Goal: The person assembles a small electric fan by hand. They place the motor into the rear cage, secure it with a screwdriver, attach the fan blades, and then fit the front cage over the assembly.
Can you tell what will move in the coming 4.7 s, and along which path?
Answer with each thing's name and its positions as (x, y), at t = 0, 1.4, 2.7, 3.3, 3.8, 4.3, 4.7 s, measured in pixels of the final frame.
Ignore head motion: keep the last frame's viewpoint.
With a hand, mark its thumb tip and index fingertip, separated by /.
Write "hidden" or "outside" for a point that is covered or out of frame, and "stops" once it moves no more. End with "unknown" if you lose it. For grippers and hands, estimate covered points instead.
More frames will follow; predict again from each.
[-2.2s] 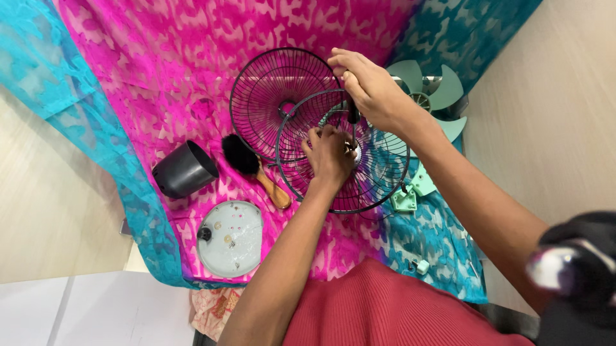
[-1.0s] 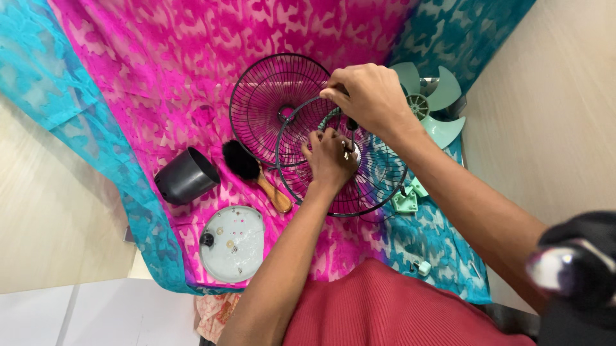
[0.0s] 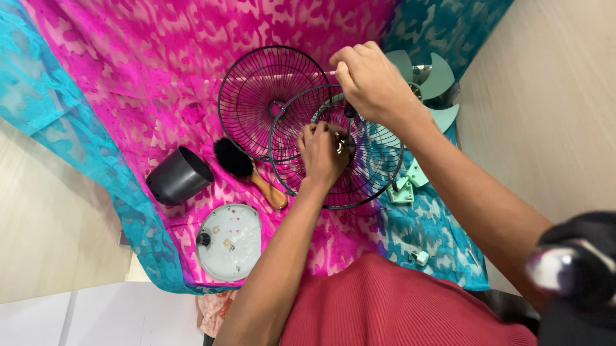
black-handled screwdriver: (350, 111) (353, 111) (352, 111) (353, 113) (346, 116) (424, 139) (468, 152)
black rear cage with motor: (338, 146) (339, 149) (339, 147) (336, 147) (337, 146) (340, 155) (336, 160)
left hand: (348, 149)/(343, 135) (349, 151)/(342, 145) (345, 162)/(341, 142) (343, 164)/(341, 145) (345, 163)/(344, 144) (340, 156)/(339, 136) (290, 156)/(282, 146)
right hand: (335, 64)/(336, 57) (340, 64)/(335, 48) (347, 103)/(349, 66) (364, 90)/(374, 89) (350, 96)/(354, 91) (393, 98)/(399, 99) (436, 117)/(442, 114)

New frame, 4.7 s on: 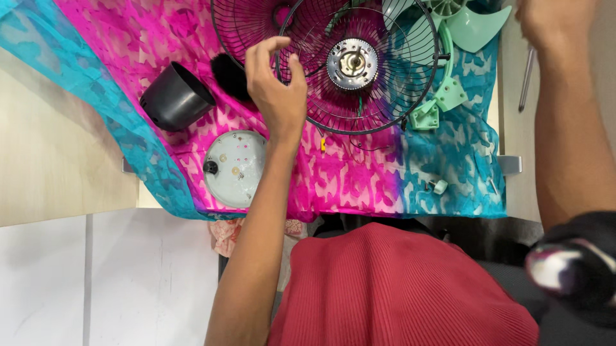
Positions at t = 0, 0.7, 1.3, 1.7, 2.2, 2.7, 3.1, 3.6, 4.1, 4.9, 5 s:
black-handled screwdriver: (530, 53) (494, 87) (498, 89) (514, 55) stops
mint green fan blade: (449, 6) (449, 6) (449, 6) (449, 6) (449, 6) (449, 6) (449, 6) outside outside outside outside
black rear cage with motor: (353, 64) (363, 60) (366, 63) (372, 44) (372, 44) (372, 43) (380, 42) (380, 42) (375, 40) (388, 36) (388, 36)
left hand: (295, 59)/(285, 43) (314, 101)/(284, 90) (330, 104)/(286, 96) (359, 84)/(328, 53) (326, 42)/(306, 26) (250, 66)/(246, 62) (282, 90)/(278, 82) (318, 66)/(317, 61) (314, 65)/(318, 64) (319, 37)/(285, 14) (327, 23)/outside
right hand: (492, 2)/outside (481, 54)/(499, 45) (476, 65)/(497, 49) outside (395, 23)/outside (389, 49)/(388, 32) (465, 16)/outside outside outside unknown

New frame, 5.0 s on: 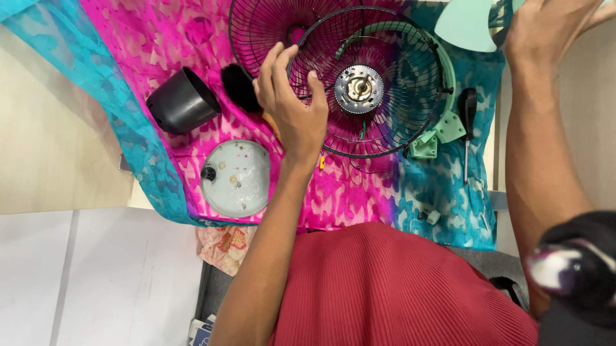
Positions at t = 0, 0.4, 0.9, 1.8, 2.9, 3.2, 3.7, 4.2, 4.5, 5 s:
mint green fan blade: (496, 13) (372, 21) (369, 38) (372, 73) (368, 85) (368, 83) (364, 77) stops
left hand: (312, 73)/(291, 51) (373, 39)/outside (346, 55)/(331, 58) (357, 78)/(330, 74) (355, 92)/(297, 72) (321, 95)/(275, 93) (289, 100)/(293, 107) (291, 99)/(293, 102) (289, 99)/(289, 98) (286, 106)/(295, 113)
right hand: (545, 3)/outside outside/(382, 34) (464, 9)/(391, 71) (383, 73)/(392, 76) (382, 89)/(397, 83) (383, 98)/(396, 82) (374, 80)/(393, 57) (381, 81)/(408, 58) (380, 74)/(400, 56) (370, 77)/(376, 83)

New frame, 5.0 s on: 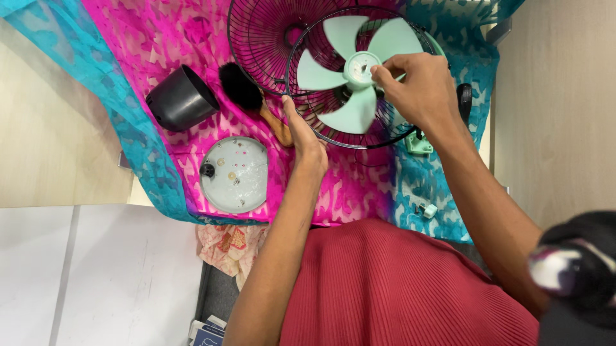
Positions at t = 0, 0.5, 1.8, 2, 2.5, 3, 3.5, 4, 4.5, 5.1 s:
mint green fan blade: (363, 69) (367, 69) (367, 73) (370, 74) (369, 70) (381, 71) (382, 77) (378, 81) (374, 80) (377, 66)
black wire front cage: (293, 35) (293, 35) (293, 35) (293, 35) (293, 35) (293, 35) (303, 43) (288, 43) (229, 22) (305, 21)
black rear cage with motor: (362, 79) (365, 79) (368, 80) (371, 80) (370, 77) (382, 76) stops
left hand: (285, 99)/(293, 107) (287, 100)/(297, 101) (292, 103)/(297, 110) (294, 102)/(305, 106) (287, 104)/(303, 103) (273, 83)/(287, 97) (285, 90)/(285, 93) (274, 82)/(266, 86) (230, 68)/(230, 72) (278, 24)/(298, 17)
right hand: (374, 70)/(379, 77) (374, 95)/(390, 68) (387, 67)/(399, 51) (374, 93)/(395, 72) (362, 98)/(356, 84) (371, 105)/(368, 94) (378, 112)/(376, 102) (374, 114)/(373, 106) (373, 114)/(370, 106) (419, 39)/outside

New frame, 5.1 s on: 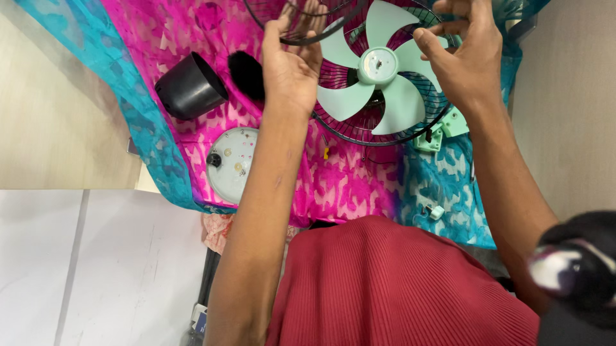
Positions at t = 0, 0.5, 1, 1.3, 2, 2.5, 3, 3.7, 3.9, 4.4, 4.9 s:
mint green fan blade: (378, 65) (378, 65) (378, 65) (378, 65) (378, 65) (378, 65) (378, 65) (379, 51) (377, 52) (367, 56) (367, 56)
black wire front cage: (306, 10) (388, 8) (354, 23) (363, 21) outside (404, 43) (393, 44) (386, 49) (386, 48) (381, 49) (370, 55)
black rear cage with motor: (377, 71) (377, 71) (377, 71) (377, 71) (377, 71) (377, 71) (378, 58) (378, 59) (377, 61) (368, 64) (368, 64)
left hand: (281, 14)/(301, 8) (358, 52)/(370, 27) (382, 75)/(399, 78) (384, 83)/(404, 84) (352, 67)/(372, 49) (291, 73)/(285, 69) (293, 48)/(299, 52) (293, 48)/(320, 48) (294, 54)/(319, 53) (297, 95)/(302, 88) (297, 109)/(299, 99)
right hand: (420, 30)/outside (497, 8)/outside (338, 87)/outside (345, 91)/outside (433, 29)/outside (351, 100)/(381, 1) (341, 119)/(352, 31) (331, 121)/(345, 37) (331, 118)/(348, 35) (330, 117)/(346, 34) (326, 117)/(340, 38)

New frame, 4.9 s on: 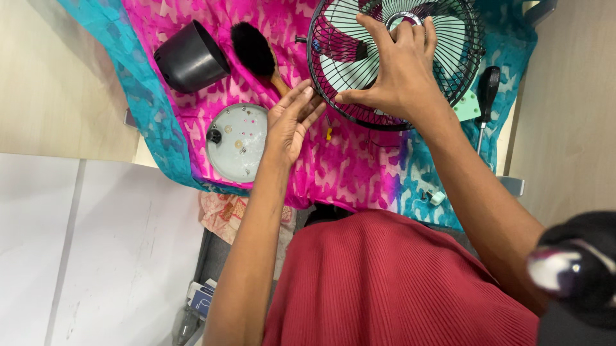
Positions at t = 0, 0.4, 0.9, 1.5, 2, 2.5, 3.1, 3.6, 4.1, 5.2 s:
mint green fan blade: (389, 37) (389, 37) (389, 37) (389, 37) (386, 46) (389, 60) (383, 56) (384, 51) (381, 55) (388, 48)
black wire front cage: (398, 40) (396, 41) (396, 42) (395, 44) (401, 44) (398, 56) (390, 50) (390, 49) (386, 52) (393, 45)
black rear cage with motor: (389, 46) (389, 46) (389, 46) (386, 50) (385, 53) (387, 65) (383, 60) (383, 56) (379, 60) (387, 53)
left hand: (308, 92)/(311, 81) (312, 91)/(316, 85) (312, 100)/(305, 92) (313, 91)/(317, 87) (309, 80)/(315, 79) (296, 77)/(319, 64) (301, 71)/(325, 62) (346, 66)/(313, 60) (343, 67)/(324, 60) (322, 16)/(313, 15)
right hand: (339, 103)/(362, 17) (338, 104)/(361, 19) (338, 105)/(358, 20) (340, 110)/(357, 22) (387, 71)/(415, 21) (462, 55)/(478, 47) (437, 59)/(469, 49) (464, 56)/(478, 39) (451, 93)/(462, 76) (467, 83)/(472, 50)

